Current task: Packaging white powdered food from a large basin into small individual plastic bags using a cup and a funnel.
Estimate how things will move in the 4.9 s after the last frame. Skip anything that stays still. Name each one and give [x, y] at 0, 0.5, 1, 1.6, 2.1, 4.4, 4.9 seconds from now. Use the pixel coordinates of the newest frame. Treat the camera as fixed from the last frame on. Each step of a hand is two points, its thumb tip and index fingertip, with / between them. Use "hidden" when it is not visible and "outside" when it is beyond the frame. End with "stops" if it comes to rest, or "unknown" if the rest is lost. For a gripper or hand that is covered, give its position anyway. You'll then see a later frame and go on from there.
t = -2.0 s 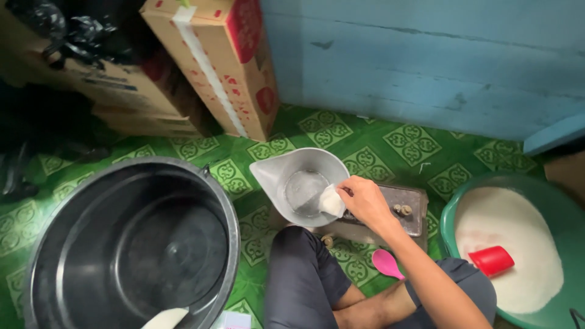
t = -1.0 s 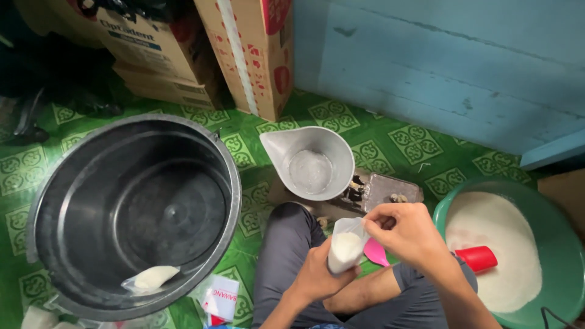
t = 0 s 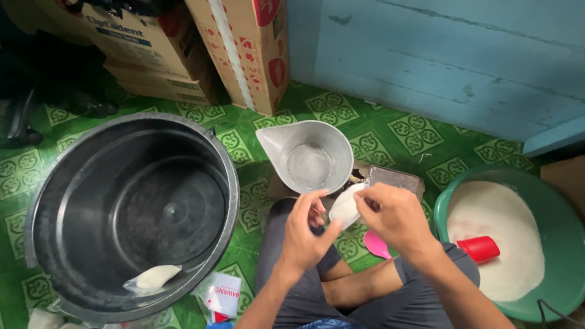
small clear plastic bag of white powder: [346, 207] [338, 176] stops
red plastic cup: [478, 249] [478, 249] [478, 249] [478, 249] [478, 249] [501, 241] [456, 189]
left hand: [340, 223]/[327, 191] [325, 179]/[325, 159] [330, 175]/[329, 160] [347, 182]/[342, 166] [494, 266]/[508, 245] unknown
right hand: [360, 202]/[359, 201] [352, 164]/[352, 162] [353, 165]/[351, 163] [372, 166]/[379, 149] [462, 229]/[451, 215] [512, 248]/[530, 249] [463, 199]/[483, 190]

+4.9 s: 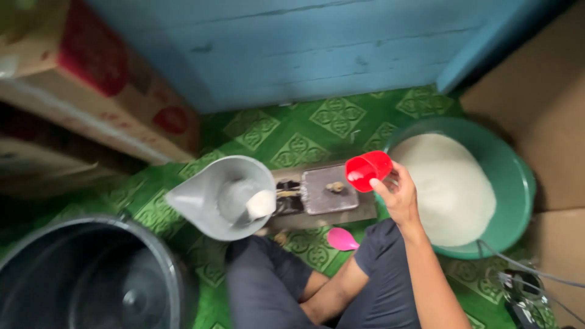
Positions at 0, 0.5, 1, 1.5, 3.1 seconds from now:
red plastic cup: [368, 170] [270, 192] [258, 195] stops
right hand: [368, 183]/[385, 165] [270, 216]/[281, 175] [261, 221]/[263, 181] stops

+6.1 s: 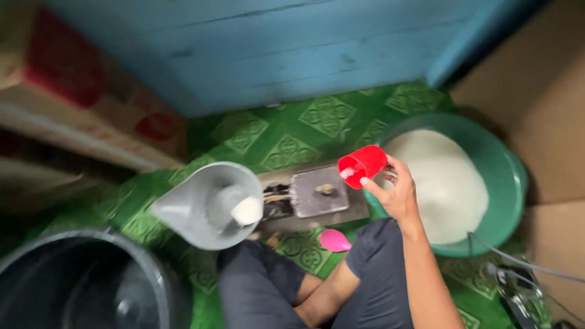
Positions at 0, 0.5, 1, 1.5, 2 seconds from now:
red plastic cup: [362, 166] [241, 196] [220, 207] stops
right hand: [361, 182]/[383, 158] [249, 221]/[256, 178] [233, 230]/[227, 189] stops

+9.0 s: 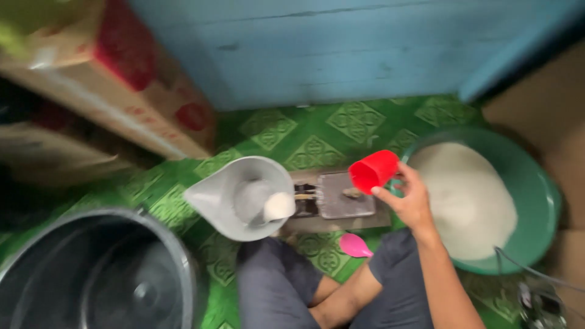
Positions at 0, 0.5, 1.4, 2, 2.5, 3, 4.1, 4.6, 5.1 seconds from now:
red plastic cup: [373, 172] [476, 210] [470, 217] [469, 214] [468, 214] [461, 216] [466, 214] [465, 210] [466, 205]
right hand: [371, 192]/[391, 163] [461, 228]/[495, 206] [485, 237]/[492, 210] [478, 239]/[490, 219] [479, 244]/[485, 215] [463, 229]/[464, 204] [480, 244]/[487, 215] [469, 242]/[514, 213] [459, 230]/[479, 192]

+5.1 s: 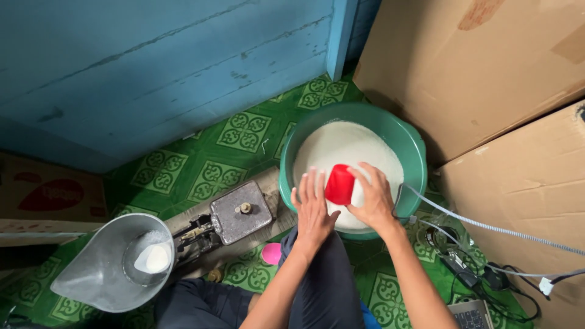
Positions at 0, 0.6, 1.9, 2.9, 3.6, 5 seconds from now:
red plastic cup: [339, 185] [363, 185] [344, 195] hidden [345, 193] [361, 183]
left hand: [339, 214]/[325, 173] [330, 198]/[326, 193] [328, 199]/[322, 189] [374, 176]/[375, 147] [341, 156]/[339, 162] unknown
right hand: [348, 208]/[346, 169] [367, 194]/[372, 180] [340, 215]/[355, 180] [387, 164]/[373, 141] [354, 173]/[356, 167] [358, 197]/[376, 177]

